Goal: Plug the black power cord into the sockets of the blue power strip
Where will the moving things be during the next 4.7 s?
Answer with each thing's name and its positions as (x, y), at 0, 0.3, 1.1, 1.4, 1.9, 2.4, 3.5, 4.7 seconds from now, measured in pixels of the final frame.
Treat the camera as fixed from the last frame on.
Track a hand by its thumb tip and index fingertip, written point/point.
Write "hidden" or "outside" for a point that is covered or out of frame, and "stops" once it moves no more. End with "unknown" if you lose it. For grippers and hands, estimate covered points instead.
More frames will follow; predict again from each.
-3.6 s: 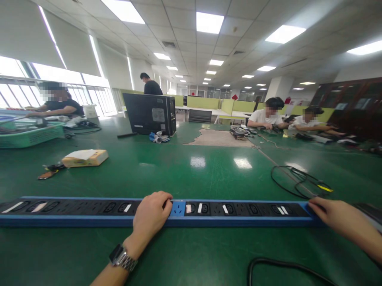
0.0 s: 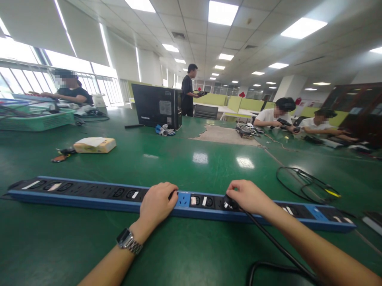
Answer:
black power cord with plug: (230, 203) (226, 202) (223, 204) (222, 203) (221, 204) (224, 168) (182, 196) (182, 197)
left hand: (176, 191)/(178, 192) (176, 192)/(178, 192) (176, 192)/(178, 192) (180, 195)/(182, 197) (238, 225)/(241, 220) (237, 195)/(244, 200) (184, 201)/(173, 217) (190, 194)/(188, 196)
right hand: (230, 191)/(230, 197) (227, 190)/(226, 195) (221, 195)/(222, 196) (225, 188)/(229, 198) (235, 197)/(235, 199) stops

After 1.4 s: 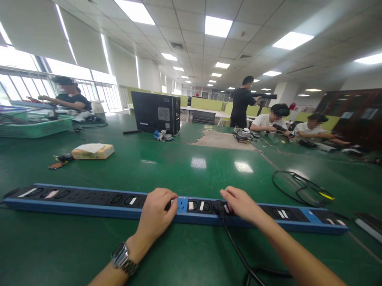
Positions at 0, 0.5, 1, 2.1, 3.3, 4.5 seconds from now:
black power cord with plug: (219, 208) (218, 209) (220, 173) (180, 201) stops
left hand: (178, 201)/(179, 202) (235, 229)/(237, 225) (232, 199)/(238, 204) (182, 206)/(171, 223) (187, 199)/(185, 202) (184, 201)/(181, 219)
right hand: (222, 193)/(226, 204) (233, 202)/(233, 205) stops

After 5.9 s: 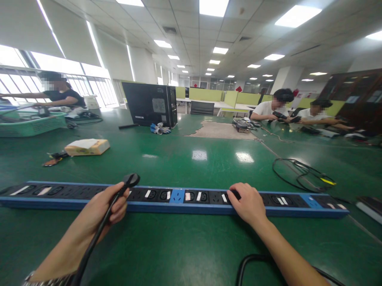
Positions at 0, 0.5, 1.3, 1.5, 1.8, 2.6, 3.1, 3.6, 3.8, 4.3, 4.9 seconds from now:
black power cord with plug: (131, 180) (135, 189) (138, 192) (137, 193) (125, 181) (177, 191) (176, 192) (177, 194) (177, 194) (177, 194) (165, 176)
left hand: (129, 183)/(129, 194) (134, 190)/(130, 205) (133, 193)/(132, 205) (134, 194)/(133, 206) (126, 189)/(124, 200) (174, 190)/(175, 203) (179, 190)/(170, 208) (181, 194)/(174, 212) (181, 195)/(174, 213) (181, 191)/(175, 185) (172, 182)/(166, 169)

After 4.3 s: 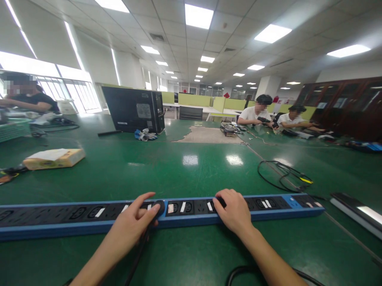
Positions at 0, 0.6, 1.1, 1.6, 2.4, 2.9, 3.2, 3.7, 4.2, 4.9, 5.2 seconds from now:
black power cord with plug: (158, 208) (142, 190) (200, 217) (212, 216) (298, 197) (297, 200) (297, 198) (292, 191) (286, 198) stops
left hand: (161, 206)/(156, 198) (148, 197)/(145, 181) (209, 242)/(202, 202) (215, 232)/(215, 204) (200, 218)/(197, 200) (199, 218)/(197, 199) (192, 215)/(190, 199) (181, 211)/(177, 197) stops
right hand: (217, 198)/(217, 200) (217, 198)/(216, 200) (204, 210)/(200, 205) (213, 221)/(209, 209) (293, 194)/(296, 195) (290, 195)/(295, 199) (291, 198)/(294, 200) (291, 186)/(293, 190) (281, 195)/(284, 198) stops

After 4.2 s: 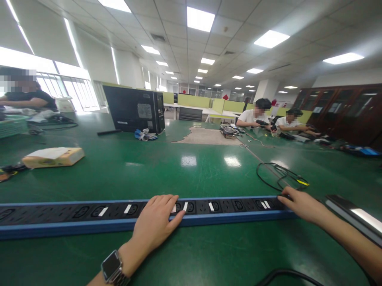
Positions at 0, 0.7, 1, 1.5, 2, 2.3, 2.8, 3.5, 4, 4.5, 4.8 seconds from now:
black power cord with plug: (284, 199) (283, 201) (281, 199) (281, 200) (282, 200) (282, 200) (283, 200) (283, 200) (284, 200) (285, 193) (262, 199)
left hand: (182, 211)/(179, 198) (183, 211)/(179, 197) (183, 211)/(179, 197) (183, 211)/(180, 198) (182, 211)/(180, 198) (182, 211)/(179, 198) (184, 213)/(184, 196) (208, 224)/(206, 199) (182, 217)/(179, 198) stops
right hand: (279, 196)/(282, 199) (277, 193)/(285, 200) (277, 195)/(283, 199) (277, 194)/(283, 200) (278, 196)/(284, 202) (278, 197)/(284, 202) (278, 197)/(284, 202) (278, 197)/(284, 202) (278, 197)/(284, 202) (282, 187)/(287, 193) (259, 191)/(259, 197)

